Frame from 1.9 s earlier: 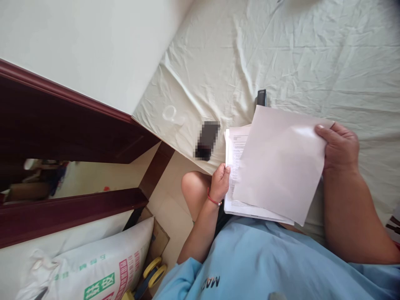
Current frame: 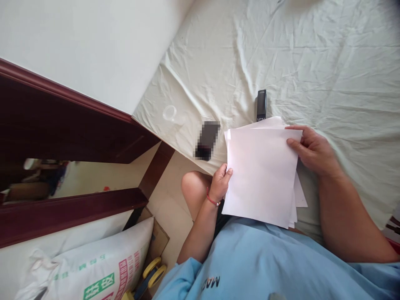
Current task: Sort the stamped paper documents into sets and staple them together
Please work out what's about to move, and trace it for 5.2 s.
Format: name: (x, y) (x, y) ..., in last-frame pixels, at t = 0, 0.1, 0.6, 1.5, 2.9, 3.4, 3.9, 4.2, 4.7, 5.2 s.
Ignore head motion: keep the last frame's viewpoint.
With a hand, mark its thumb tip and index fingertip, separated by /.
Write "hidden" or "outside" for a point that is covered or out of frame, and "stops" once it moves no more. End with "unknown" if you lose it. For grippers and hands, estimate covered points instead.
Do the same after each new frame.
stack of white paper documents: (261, 176) (261, 176) (261, 177) (259, 173) (259, 149) (254, 139) (262, 183) (259, 183) (258, 184) (262, 187)
left hand: (234, 166)/(232, 173) (234, 167)/(233, 172) (233, 166)/(235, 170) (230, 167)/(235, 163) (227, 160)/(224, 151) unknown
right hand: (286, 143)/(285, 130) (285, 142)/(284, 129) (284, 142)/(285, 128) (286, 138)/(295, 118) (275, 149)/(279, 156) (265, 130)/(264, 132) (259, 132)/(256, 116) (258, 134)/(264, 141) (250, 137)/(257, 143) (250, 139)/(255, 144)

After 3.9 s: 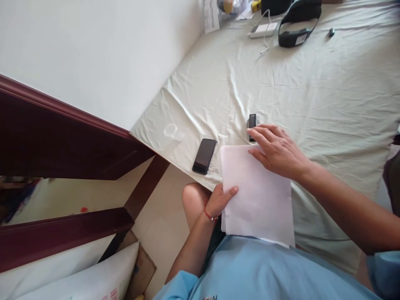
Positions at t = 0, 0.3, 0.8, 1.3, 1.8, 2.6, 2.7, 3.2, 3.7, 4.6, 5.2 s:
stack of white paper documents: (257, 193) (254, 193) (254, 195) (257, 198) (255, 195) (270, 188) (273, 185) (280, 183) (282, 179) (272, 183) (252, 184)
left hand: (237, 186)/(239, 183) (231, 194)/(233, 191) (231, 199)/(235, 193) (235, 203)/(242, 204) (226, 190)/(227, 197) (238, 173)/(240, 180) (240, 170)/(243, 177) (248, 166)/(246, 171) (247, 165)/(247, 171) (243, 170)/(242, 179) (225, 176)/(225, 185)
right hand: (252, 149)/(249, 135) (251, 150)/(256, 156) (244, 153)/(250, 157) (244, 154)/(248, 158) (244, 151)/(248, 156) (262, 140)/(264, 146) (266, 138)/(267, 143) (268, 136)/(269, 140) (266, 134)/(270, 139) (269, 138)/(265, 127) (267, 148)/(269, 148)

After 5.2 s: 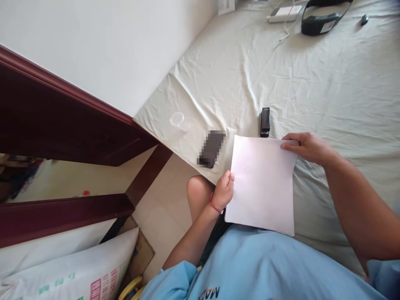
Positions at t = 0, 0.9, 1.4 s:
stack of white paper documents: (261, 182) (256, 173) (261, 175)
right hand: (281, 146)/(282, 146) (276, 136)/(272, 136) (276, 138)/(273, 138)

